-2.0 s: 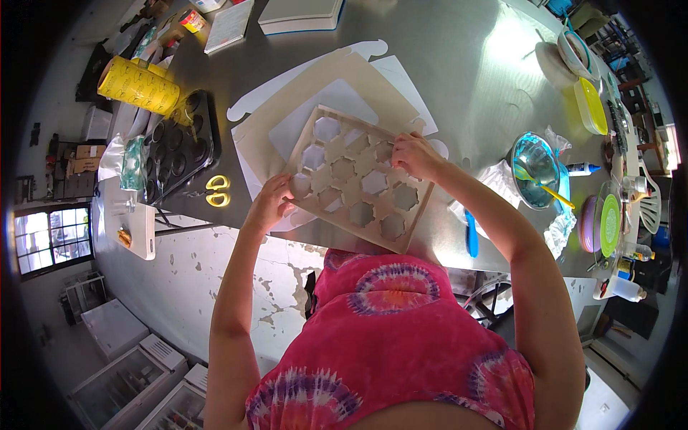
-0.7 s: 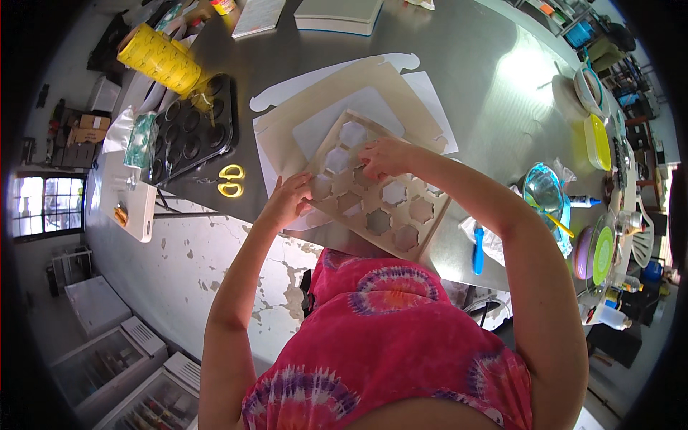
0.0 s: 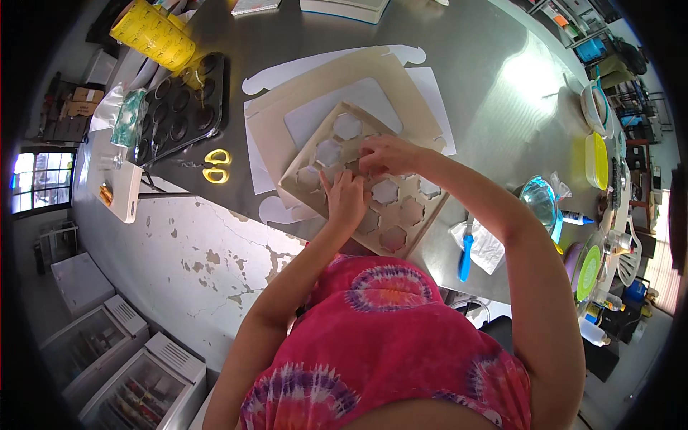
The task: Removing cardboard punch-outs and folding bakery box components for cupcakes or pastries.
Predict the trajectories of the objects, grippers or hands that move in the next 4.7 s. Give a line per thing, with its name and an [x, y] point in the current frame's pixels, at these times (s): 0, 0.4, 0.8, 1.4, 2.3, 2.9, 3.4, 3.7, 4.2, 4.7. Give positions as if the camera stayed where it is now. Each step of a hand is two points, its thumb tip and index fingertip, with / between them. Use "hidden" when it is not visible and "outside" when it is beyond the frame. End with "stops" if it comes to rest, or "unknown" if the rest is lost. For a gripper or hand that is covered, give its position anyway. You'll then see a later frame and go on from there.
cardboard cupcake insert with holes: [364, 181] [366, 178] [366, 179] [366, 178] [369, 177] [367, 176] [371, 177] [371, 173] [242, 90] [196, 98]
brown box lid with clear window: [342, 103] [342, 103] [342, 103] [342, 103] [342, 103] [342, 103] [342, 103] [342, 103] [342, 103] [345, 124]
left hand: [366, 197]/[365, 183] [363, 194]/[362, 183] [362, 190]/[363, 189] [361, 188]/[363, 188] [354, 199]/[353, 182] [352, 197]/[352, 181] [298, 185]/[282, 167] [291, 169]/[283, 158] [180, 143]/[182, 135] [165, 152]/[156, 151]
right hand: [376, 175]/[375, 173] [374, 173]/[374, 173] [374, 174]/[375, 173] [374, 173]/[375, 173] [420, 204]/[420, 200] [421, 201]/[420, 196] [431, 211]/[452, 189] [428, 197]/[440, 185] [341, 150]/[349, 135] [373, 201]/[366, 170]

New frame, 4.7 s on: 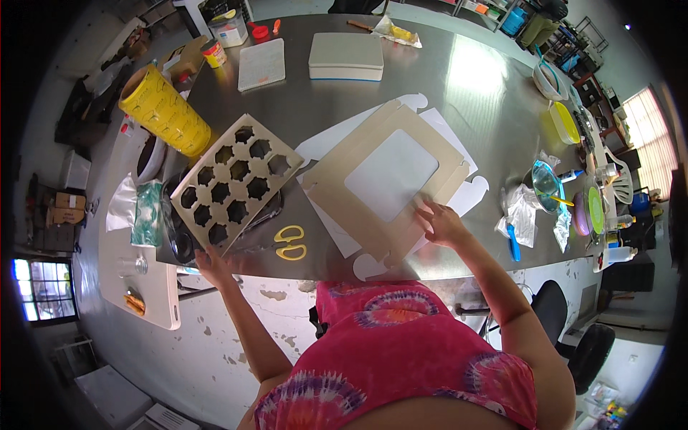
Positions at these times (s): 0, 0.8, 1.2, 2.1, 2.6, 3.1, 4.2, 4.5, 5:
brown box lid with clear window: [390, 176] [392, 174] [414, 188] [416, 179] [417, 176] [414, 191] [400, 190] stops
left hand: [208, 245]/[194, 247] [401, 254]/[393, 230] [390, 265]/[396, 247] [376, 205]/[379, 196] [380, 204]/[379, 194] [373, 254]/[383, 244] [377, 242]/[371, 236] [380, 237]/[372, 216] [379, 238]/[369, 214]
right hand: [430, 232]/[416, 209] [419, 234]/[409, 221] [431, 243]/[424, 221] [399, 206]/[402, 192] [399, 201]/[399, 197] [462, 356]/[468, 353] [404, 240]/[409, 229] [388, 235]/[381, 212] [411, 224]/[405, 202]

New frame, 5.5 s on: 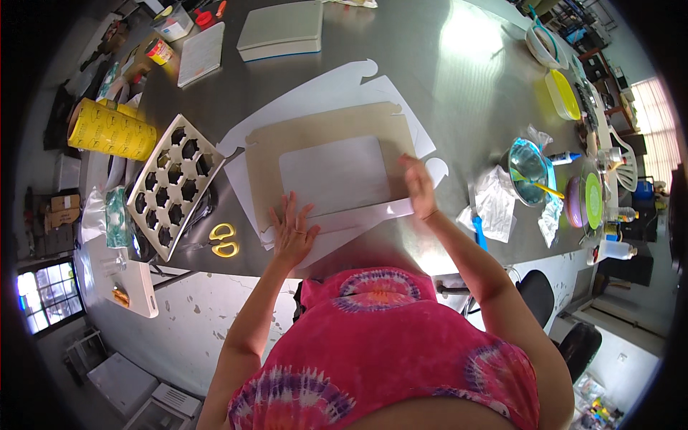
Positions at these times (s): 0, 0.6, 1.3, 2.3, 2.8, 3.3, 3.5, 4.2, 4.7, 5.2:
brown box lid with clear window: [333, 174] [333, 172] [342, 175] [319, 165] [317, 159] [321, 158] [322, 158] [349, 170] stops
left hand: [317, 226]/[310, 205] [313, 225]/[310, 212] [314, 224]/[311, 222] [332, 250]/[328, 230] [324, 217]/[320, 203] [330, 215]/[327, 202] [329, 219]/[326, 214] [322, 246]/[316, 223] [317, 224]/[305, 225] [333, 212]/[321, 188]
right hand: [410, 171]/[402, 161] [415, 212]/[423, 194] [451, 312]/[452, 304] [353, 244]/[346, 235] [338, 214]/[335, 200] [379, 165]/[371, 153] [413, 155]/[397, 135] [360, 237]/[349, 223] [345, 220]/[360, 208] [341, 215]/[341, 188]

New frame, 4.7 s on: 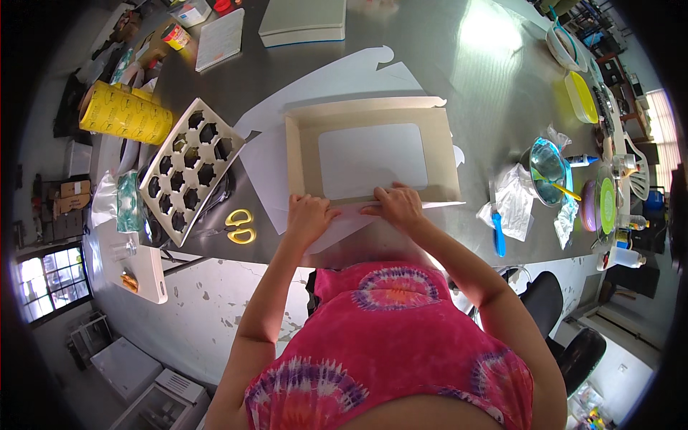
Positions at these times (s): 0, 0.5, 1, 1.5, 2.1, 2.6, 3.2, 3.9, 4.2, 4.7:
brown box lid with clear window: [373, 159] [370, 158] [367, 160] [384, 156] [359, 153] stops
left hand: [337, 213]/[325, 214] [353, 202]/[343, 177] [362, 208]/[343, 175] [352, 209]/[345, 206] [355, 241]/[357, 221] [349, 210]/[349, 194] [358, 207]/[371, 190] [401, 202]/[395, 204] [402, 202]/[396, 204] [402, 213]/[402, 208]
right hand: [366, 211]/[381, 199] [362, 205]/[363, 178] [419, 177]/[422, 159] [480, 179]/[486, 160] [384, 231]/[374, 221] [370, 203]/[363, 183] [440, 207]/[432, 199] [421, 207]/[426, 207] [413, 211]/[413, 209] [414, 212]/[422, 203]

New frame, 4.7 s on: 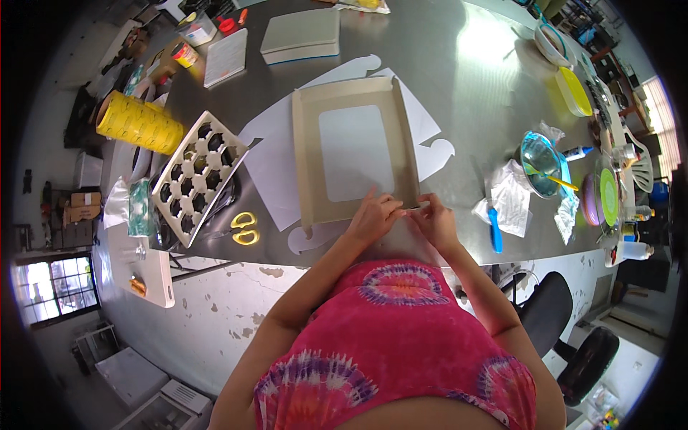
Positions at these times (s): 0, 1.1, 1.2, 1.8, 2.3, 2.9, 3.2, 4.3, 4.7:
brown box lid with clear window: [356, 153] [355, 154] [355, 154] [361, 149] [400, 155] [361, 151] [346, 158] stops
left hand: [399, 213]/[399, 209] [324, 225]/[319, 226] [323, 225]/[320, 227] [307, 224]/[295, 217] [297, 202]/[302, 180] [362, 221]/[362, 219] [371, 213]/[366, 213] [379, 224]/[382, 220] [379, 225]/[384, 220]
right hand: [411, 212]/[419, 204] [335, 221]/[337, 220] [335, 222]/[337, 220] [360, 223]/[353, 217] [444, 189]/[432, 169] [411, 232]/[405, 218] [411, 232]/[407, 219] [398, 224]/[403, 223] [391, 225]/[395, 223]

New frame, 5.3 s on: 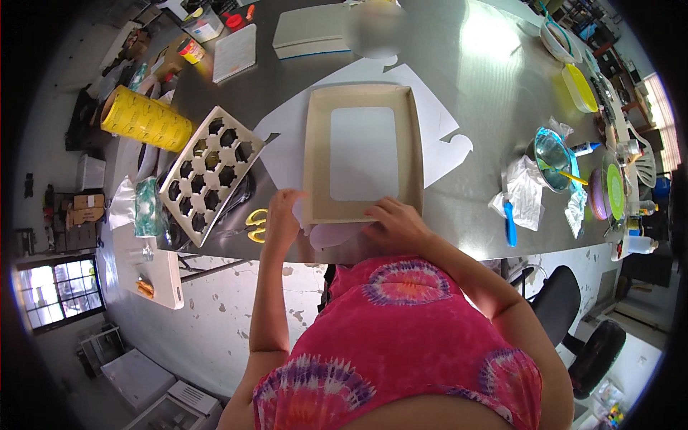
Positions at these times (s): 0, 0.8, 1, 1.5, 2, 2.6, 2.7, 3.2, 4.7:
brown box lid with clear window: [363, 154] [361, 154] [364, 153] [365, 153] [426, 86] [462, 76] stops
flat white cardboard box base: [359, 148] [359, 148] [359, 148] [359, 148] [359, 148] [356, 145] [359, 143] [363, 156] [368, 186]
left hand: [292, 212]/[305, 195] [318, 223]/[311, 222] [318, 222]/[314, 223] [318, 220]/[315, 220] [326, 225]/[303, 214] [364, 240]/[352, 216] [364, 240]/[351, 216] [354, 232]/[355, 205] [355, 277]/[371, 236]
right hand: [367, 228]/[370, 215] [330, 219]/[328, 213] [331, 218]/[332, 215] [337, 221]/[336, 217] [429, 140]/[419, 131] [458, 135]/[463, 127] [456, 140]/[466, 133] [461, 156]/[460, 161] [420, 240]/[429, 207]

